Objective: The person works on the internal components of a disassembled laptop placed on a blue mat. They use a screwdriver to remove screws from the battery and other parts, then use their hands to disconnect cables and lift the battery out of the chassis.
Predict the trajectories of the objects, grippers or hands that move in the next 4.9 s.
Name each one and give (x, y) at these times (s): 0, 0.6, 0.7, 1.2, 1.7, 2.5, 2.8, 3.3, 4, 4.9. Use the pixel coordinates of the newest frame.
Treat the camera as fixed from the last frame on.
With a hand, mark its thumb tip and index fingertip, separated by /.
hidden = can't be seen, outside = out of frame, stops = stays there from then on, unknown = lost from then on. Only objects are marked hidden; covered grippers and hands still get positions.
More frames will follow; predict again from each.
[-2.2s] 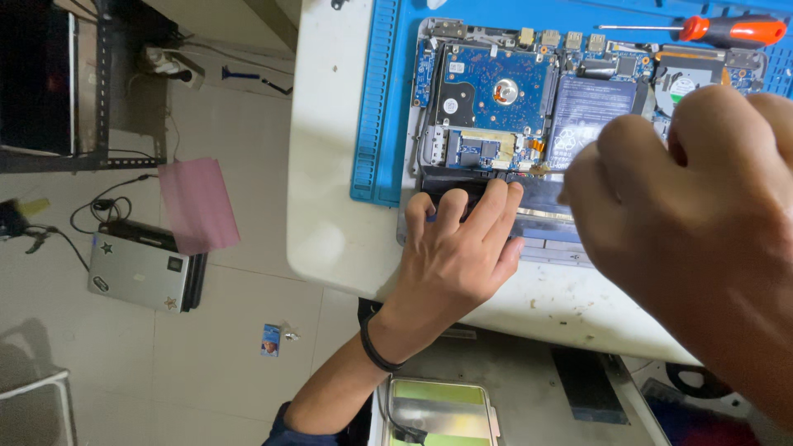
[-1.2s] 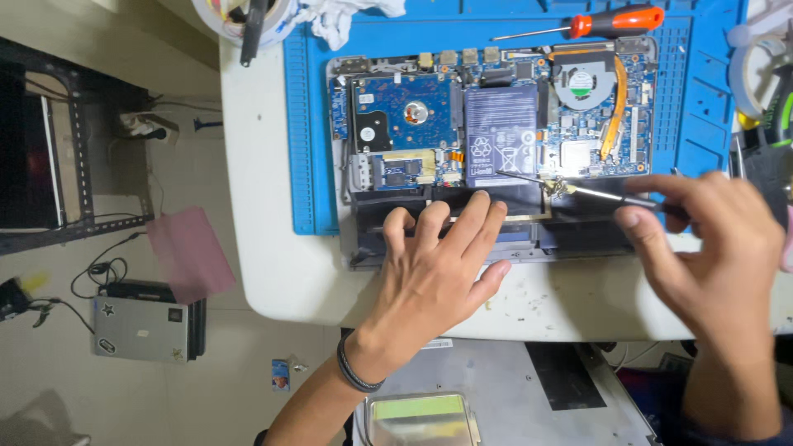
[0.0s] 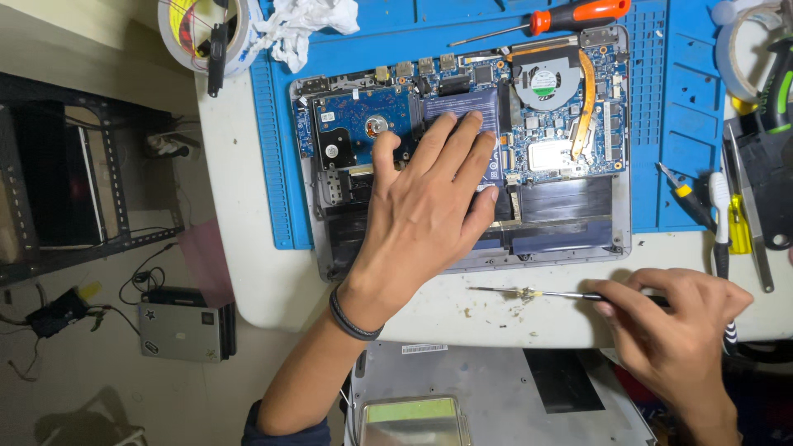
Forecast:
flat silver ribbon cable: (494, 224) (494, 224) (494, 224) (494, 224) (494, 224) (494, 224) (494, 224) (494, 224) (531, 212) (538, 218)
left hand: (491, 184)/(489, 134) (490, 170)/(493, 131) (488, 169)/(492, 129) (480, 173)/(489, 127) (479, 182)/(487, 146) (463, 151)/(474, 170) (469, 154)/(480, 170) (463, 154)/(473, 173) (469, 151)/(480, 167) (472, 150)/(489, 161)
right hand: (604, 301)/(598, 287) (577, 292)/(588, 271) (576, 280)/(591, 268) (537, 198)/(518, 191) (528, 196)/(515, 190) (503, 231)/(511, 185) (513, 201)/(508, 186) (508, 202)/(515, 200) (522, 183)/(507, 182) (509, 192)/(518, 189)

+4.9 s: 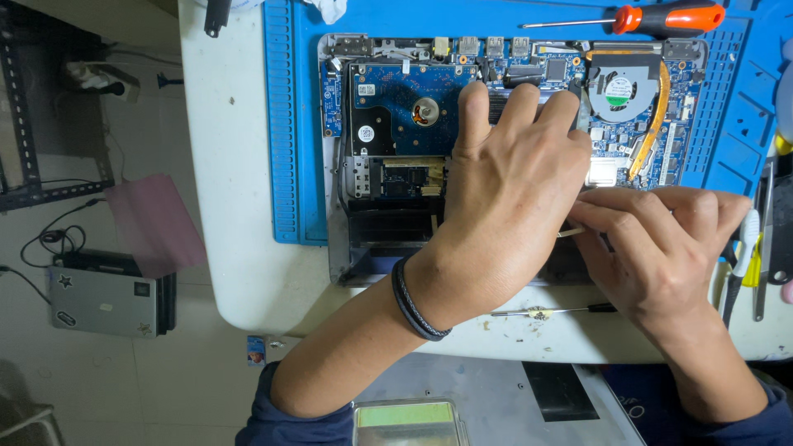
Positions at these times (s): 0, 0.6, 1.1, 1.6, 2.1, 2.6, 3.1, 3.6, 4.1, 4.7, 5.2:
flat silver ribbon cable: (567, 233) (566, 237) (568, 234) (571, 221) (562, 234) (555, 236) (551, 224) (545, 224) stops
left hand: (544, 161)/(562, 178) (548, 159)/(563, 175) (556, 159)/(564, 179) (555, 158)/(566, 177) (537, 166)/(557, 181) (550, 161)/(563, 182) (546, 172)/(568, 176) (539, 158)/(562, 182) (552, 177)/(565, 182) (541, 170)/(568, 178) (538, 159)/(564, 179)
right hand: (576, 214)/(580, 210) (592, 204)/(575, 224) (587, 206)/(584, 219) (595, 193)/(582, 202) (590, 204)/(584, 193) (593, 216)/(586, 200) (595, 189)/(610, 211) (579, 202)/(599, 222) (600, 213)/(597, 207) (626, 214)/(613, 220) (615, 206)/(604, 217)

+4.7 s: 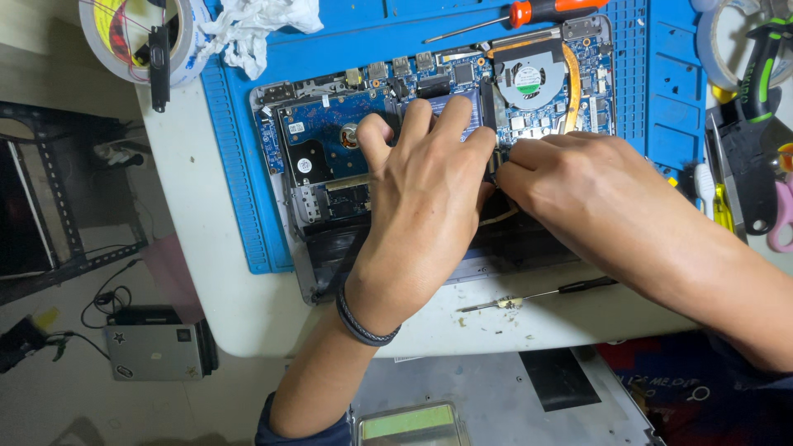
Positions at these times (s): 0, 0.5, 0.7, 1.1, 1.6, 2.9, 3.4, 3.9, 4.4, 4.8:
small yellow and black screwdriver: (672, 182) (672, 182) (672, 182) (672, 181) (672, 179) (544, 185) (546, 187) (546, 190) (529, 187) (544, 187)
left hand: (454, 168)/(475, 171) (447, 158)/(472, 173) (449, 156)/(474, 174) (487, 180)/(481, 165) (508, 157)/(497, 197) (511, 206)/(506, 207) (512, 206)/(510, 208) (510, 206)/(507, 208) (496, 208)/(502, 211) (506, 209)/(499, 206)
right hand: (556, 193)/(540, 201) (542, 187)/(528, 200) (531, 180)/(532, 197) (553, 182)/(555, 183) (690, 185)/(701, 179) (613, 173)/(553, 173) (587, 176)/(554, 180) (597, 177)/(554, 181) (556, 170)/(547, 180) (577, 176)/(558, 173)

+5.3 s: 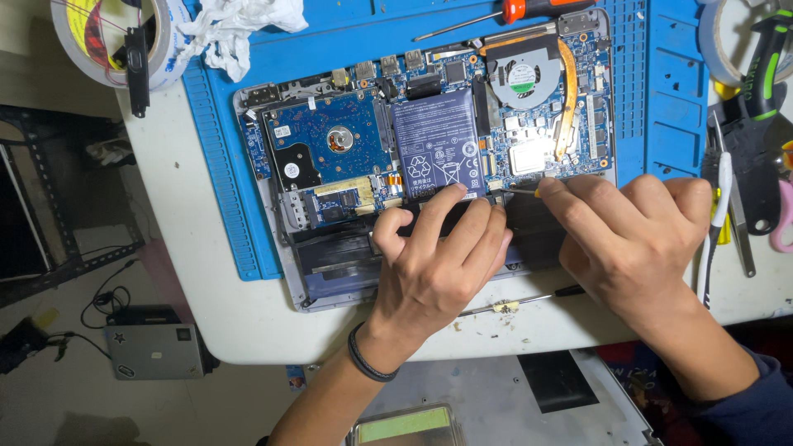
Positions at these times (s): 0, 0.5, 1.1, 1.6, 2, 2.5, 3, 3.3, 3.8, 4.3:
left hand: (502, 221)/(494, 211) (501, 218)/(494, 218) (494, 188)/(489, 203) (501, 184)/(500, 186) (504, 215)/(491, 202) (490, 210)/(491, 205) (489, 215)/(491, 205) (486, 221)/(493, 202) (487, 228)/(492, 200) (487, 228)/(492, 200)
right hand: (583, 179)/(543, 179) (589, 186)/(547, 182) (612, 196)/(550, 189) (600, 197)/(545, 182) (577, 198)/(545, 184) (578, 208)/(547, 189) (592, 209)/(557, 189) (590, 208)/(553, 186) (584, 195)/(553, 185) (586, 210)/(551, 186)

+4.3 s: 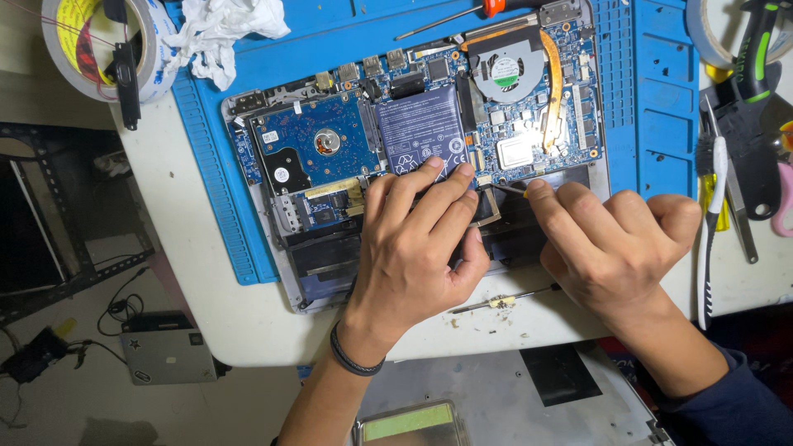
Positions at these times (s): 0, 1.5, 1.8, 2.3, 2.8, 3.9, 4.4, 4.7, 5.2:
small yellow and black screwdriver: (527, 193) (566, 192) (562, 196) (562, 195) (499, 234) (606, 252) (583, 261) (585, 263) (590, 260)
flat silver ribbon cable: (484, 222) (484, 222) (484, 222) (484, 222) (484, 222) (484, 222) (484, 222) (484, 222) (424, 244)
left hand: (471, 228)/(475, 199) (455, 173)/(487, 207) (455, 166)/(488, 200) (483, 166)/(486, 192) (338, 273)/(356, 253) (366, 290)/(372, 256) (365, 273)/(365, 250) (334, 248)/(350, 236) (297, 200)/(308, 253)
right hand: (569, 205)/(535, 183) (620, 192)/(575, 183) (625, 199)/(570, 185) (614, 198)/(572, 186) (494, 234)/(489, 203) (612, 255)/(617, 239) (593, 262)/(594, 249) (600, 261)/(596, 252) (604, 258)/(603, 246)

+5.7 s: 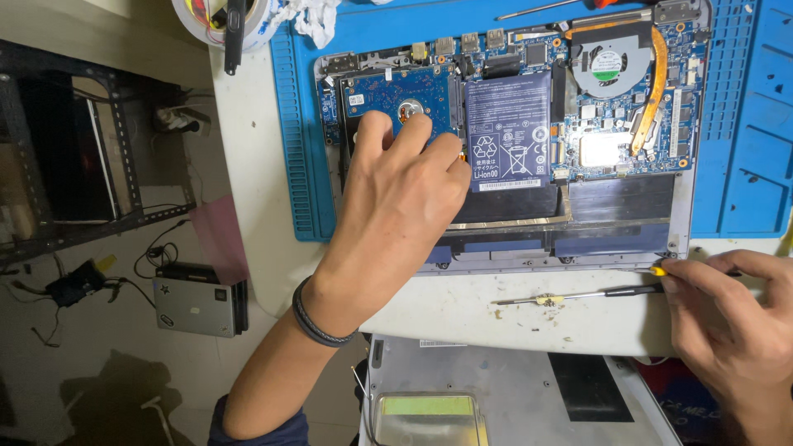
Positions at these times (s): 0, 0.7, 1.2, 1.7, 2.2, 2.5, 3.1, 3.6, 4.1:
flat silver ribbon cable: (502, 223) (499, 222) (504, 225) (510, 224) (503, 223) (505, 225) (537, 219) (537, 219) hidden
left hand: (423, 157)/(430, 199) (420, 158)/(438, 207) (433, 167)/(453, 211) (428, 160)/(453, 214) (407, 161)/(422, 214) (413, 156)/(437, 218) (451, 163)/(467, 215) (550, 153)/(560, 199) (590, 166)/(601, 194)
right hand: (672, 266)/(675, 257) (670, 267)/(675, 258) (669, 268)/(671, 263) (674, 260)/(671, 265) (671, 269)/(673, 260) (666, 270)/(671, 260) (669, 272)/(669, 268) (685, 209)/(694, 203) outside

